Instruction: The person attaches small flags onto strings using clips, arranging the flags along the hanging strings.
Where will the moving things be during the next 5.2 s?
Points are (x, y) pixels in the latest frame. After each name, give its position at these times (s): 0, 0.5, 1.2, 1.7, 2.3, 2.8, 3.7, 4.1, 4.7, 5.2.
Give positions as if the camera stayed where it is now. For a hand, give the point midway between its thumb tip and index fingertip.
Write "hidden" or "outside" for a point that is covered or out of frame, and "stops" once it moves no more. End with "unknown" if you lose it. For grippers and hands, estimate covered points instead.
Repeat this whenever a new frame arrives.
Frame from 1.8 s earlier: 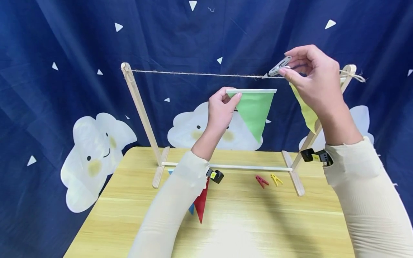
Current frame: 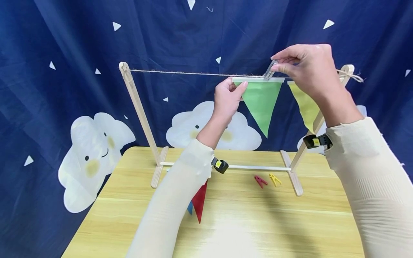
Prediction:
left hand: (246, 81) (247, 81) (248, 80) (248, 81) (248, 83) (248, 83) (245, 87) (240, 89) (233, 100) (227, 117)
right hand: (273, 62) (270, 65) (268, 67) (268, 68) (268, 70) (271, 70) (273, 74) (279, 76) (283, 96) (277, 117)

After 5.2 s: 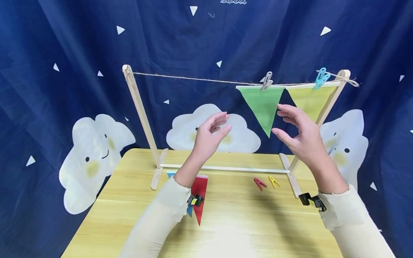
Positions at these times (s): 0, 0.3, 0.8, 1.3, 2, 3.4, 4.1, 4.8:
left hand: (228, 119) (222, 130) (215, 141) (207, 152) (195, 166) (184, 174) stops
right hand: (276, 120) (273, 129) (270, 144) (275, 155) (274, 169) (273, 185) stops

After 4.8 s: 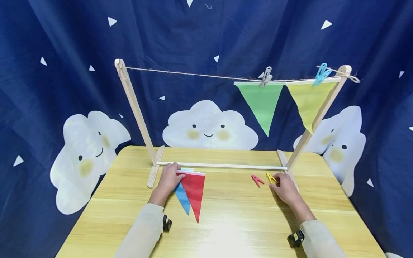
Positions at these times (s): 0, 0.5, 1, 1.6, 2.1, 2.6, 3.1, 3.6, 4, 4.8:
red triangular flag: (194, 189) (194, 190) (195, 190) (196, 186) (198, 185) (197, 184) (196, 182) (197, 179) (198, 175) (199, 166)
yellow clothespin: (271, 178) (271, 178) (271, 179) (272, 179) (272, 177) (271, 174) (269, 173) (265, 169) (262, 165) (254, 157)
left hand: (181, 174) (181, 176) (182, 176) (183, 173) (184, 171) (186, 169) (185, 166) (186, 163) (186, 160) (186, 152)
right hand: (272, 183) (272, 183) (272, 184) (274, 184) (273, 179) (273, 176) (270, 176) (266, 170) (263, 166) (256, 158)

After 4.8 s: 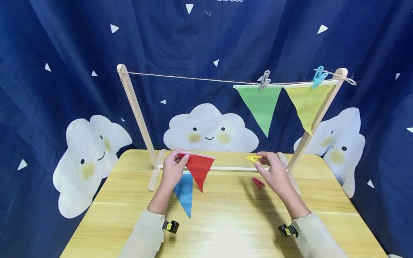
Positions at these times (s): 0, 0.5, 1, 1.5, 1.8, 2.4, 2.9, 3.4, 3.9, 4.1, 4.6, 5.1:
red triangular flag: (200, 168) (201, 162) (203, 157) (206, 153) (207, 150) (211, 142) (211, 137) (211, 129) (212, 118) (211, 116) (209, 110) (212, 105)
yellow clothespin: (254, 158) (248, 149) (243, 141) (238, 133) (237, 129) (233, 119) (228, 109) (225, 96) (222, 81) (220, 75) (221, 72) (220, 70)
left hand: (187, 154) (188, 149) (189, 144) (191, 140) (192, 136) (195, 128) (195, 122) (193, 113) (193, 102) (191, 99) (190, 94) (192, 88)
right hand: (256, 160) (249, 151) (245, 143) (240, 134) (238, 129) (235, 121) (230, 109) (227, 96) (223, 79) (222, 73) (223, 70) (220, 66)

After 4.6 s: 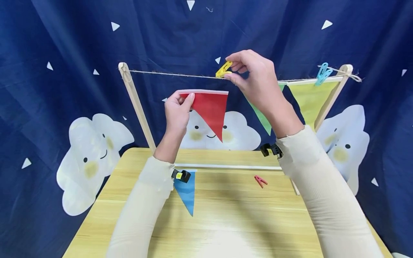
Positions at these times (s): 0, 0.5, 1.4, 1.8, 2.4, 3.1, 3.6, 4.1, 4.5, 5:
red triangular flag: (211, 108) (214, 103) (215, 101) stops
yellow clothespin: (223, 70) (222, 67) (219, 70) (219, 73) (218, 77) stops
left hand: (192, 92) (194, 86) (196, 82) (197, 82) (197, 81) (198, 83) (198, 85) (199, 84) (197, 84) (194, 88)
right hand: (225, 67) (222, 64) (220, 65) (219, 68) (218, 71) (217, 75) (217, 76) (216, 73) (219, 68) (225, 68)

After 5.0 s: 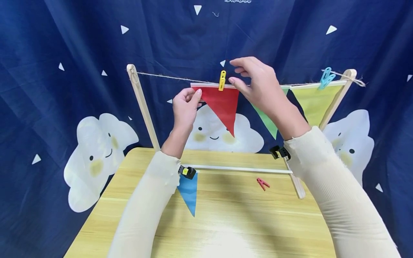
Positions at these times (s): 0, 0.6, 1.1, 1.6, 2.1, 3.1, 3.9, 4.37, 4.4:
left hand: (199, 90) (194, 97) (193, 104) (196, 117) (196, 129) (192, 151) (183, 163) (177, 168) (177, 168)
right hand: (229, 71) (242, 88) (244, 111) (252, 132) (258, 150) (262, 170) (262, 182) stops

